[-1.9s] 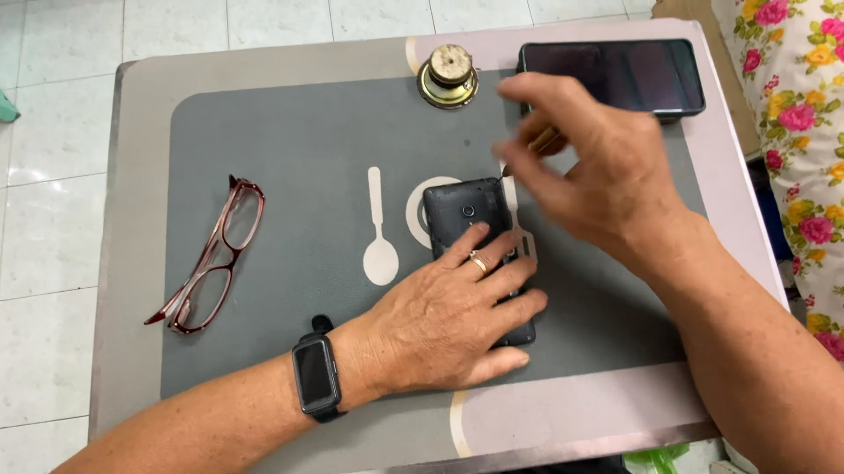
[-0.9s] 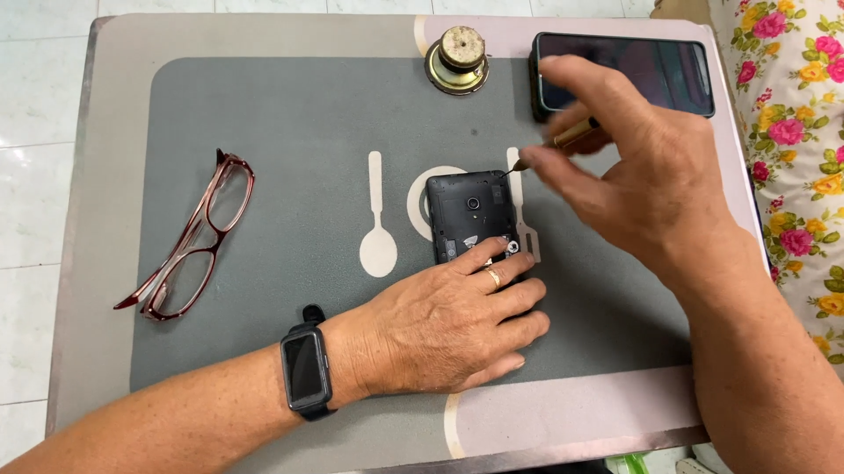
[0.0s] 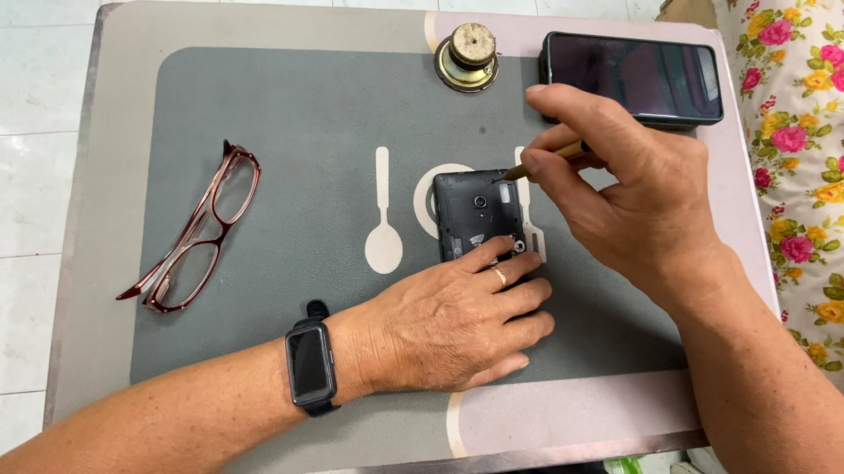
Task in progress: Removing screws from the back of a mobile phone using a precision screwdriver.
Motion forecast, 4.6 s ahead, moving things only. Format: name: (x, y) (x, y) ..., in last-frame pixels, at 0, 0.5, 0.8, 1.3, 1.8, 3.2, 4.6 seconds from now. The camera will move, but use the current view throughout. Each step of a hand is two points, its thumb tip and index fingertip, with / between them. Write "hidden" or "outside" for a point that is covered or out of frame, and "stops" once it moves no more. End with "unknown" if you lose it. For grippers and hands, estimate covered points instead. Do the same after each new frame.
gold precision screwdriver: (557, 155) (545, 149) (540, 140) (545, 141) (546, 151) (539, 158) (546, 154)
right hand: (537, 144)/(537, 98) (518, 124)/(532, 67) (534, 146)/(499, 78) (547, 141)/(510, 83) (551, 162)/(508, 95) (516, 171)/(500, 103) (506, 172)/(493, 120)

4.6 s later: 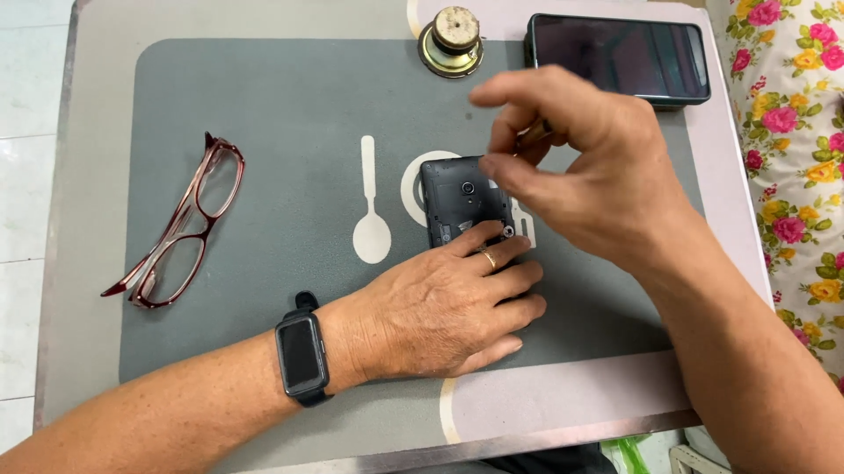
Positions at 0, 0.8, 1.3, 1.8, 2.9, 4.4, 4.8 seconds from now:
left hand: (516, 345)/(527, 306) (516, 345)/(532, 306) (517, 345)/(530, 306) (518, 347)/(534, 306) (519, 345)/(531, 305) (506, 299)/(488, 261) (388, 154)/(402, 133)
right hand: (492, 156)/(475, 102) (528, 144)/(511, 101) (532, 149)/(558, 144) (512, 113)/(516, 81) (519, 126)/(519, 85) (523, 136)/(483, 57) (527, 142)/(503, 40)

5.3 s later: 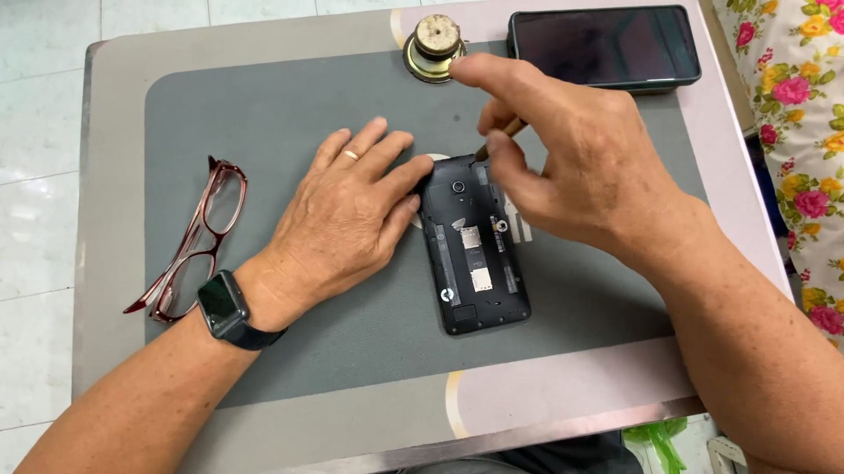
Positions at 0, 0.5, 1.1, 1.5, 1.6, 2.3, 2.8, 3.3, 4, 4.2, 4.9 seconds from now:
right hand: (512, 134)/(462, 70) (484, 122)/(486, 78) (487, 131)/(465, 68) (485, 108)/(482, 79) (500, 115)/(452, 63) (507, 113)/(467, 61) (488, 118)/(466, 44) (501, 105)/(474, 58) (511, 130)/(450, 59) (491, 107)/(460, 69) (499, 129)/(467, 59)

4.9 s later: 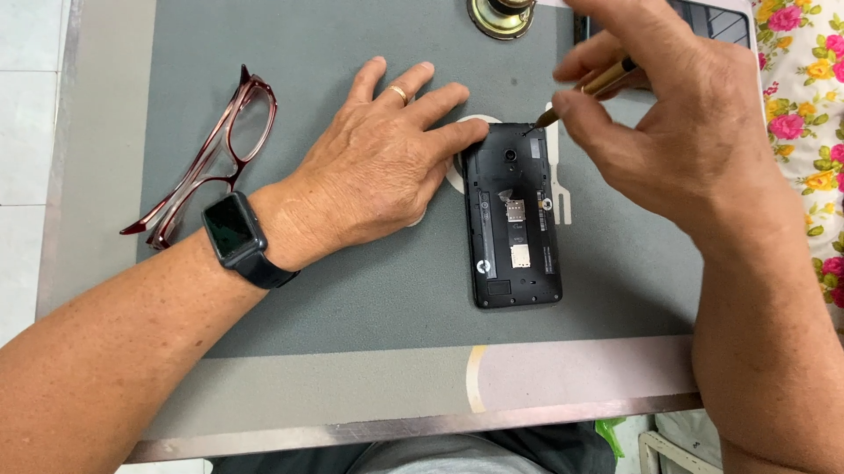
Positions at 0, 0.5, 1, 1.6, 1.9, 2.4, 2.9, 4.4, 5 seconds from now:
right hand: (574, 96)/(568, 8) (591, 100)/(557, 21) (572, 82)/(580, 20) (577, 92)/(566, 23) (567, 68)/(588, 21) (584, 69)/(578, 24) (585, 62)/(591, 26) (580, 103)/(566, 52) (583, 109)/(563, 68)

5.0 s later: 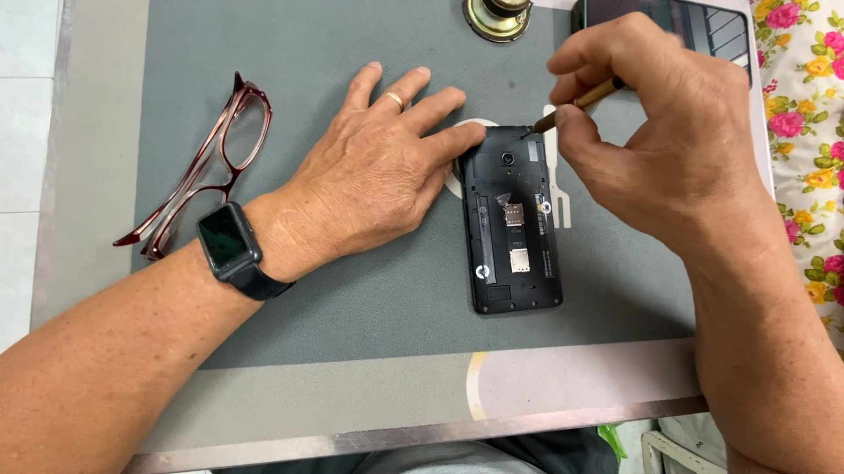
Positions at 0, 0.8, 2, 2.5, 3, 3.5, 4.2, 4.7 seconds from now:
right hand: (580, 113)/(559, 71) (576, 110)/(553, 72) (558, 112)/(561, 35) (579, 121)/(535, 61) (575, 98)/outside (586, 116)/outside (592, 125)/(546, 39) (569, 94)/(563, 34)

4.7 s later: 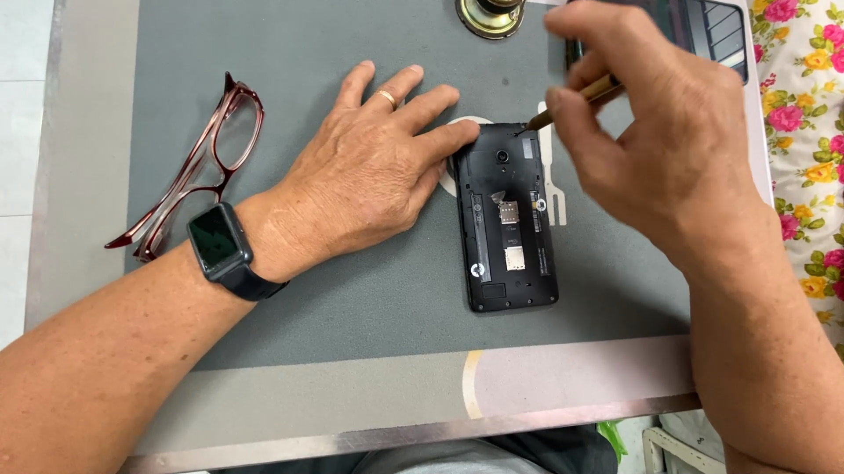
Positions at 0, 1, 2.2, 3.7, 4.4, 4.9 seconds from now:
right hand: (562, 91)/(555, 30) (571, 91)/(546, 40) (586, 75)/(608, 96) (575, 73)/(591, 69) (568, 62)/(611, 99) (589, 72)/(625, 97)

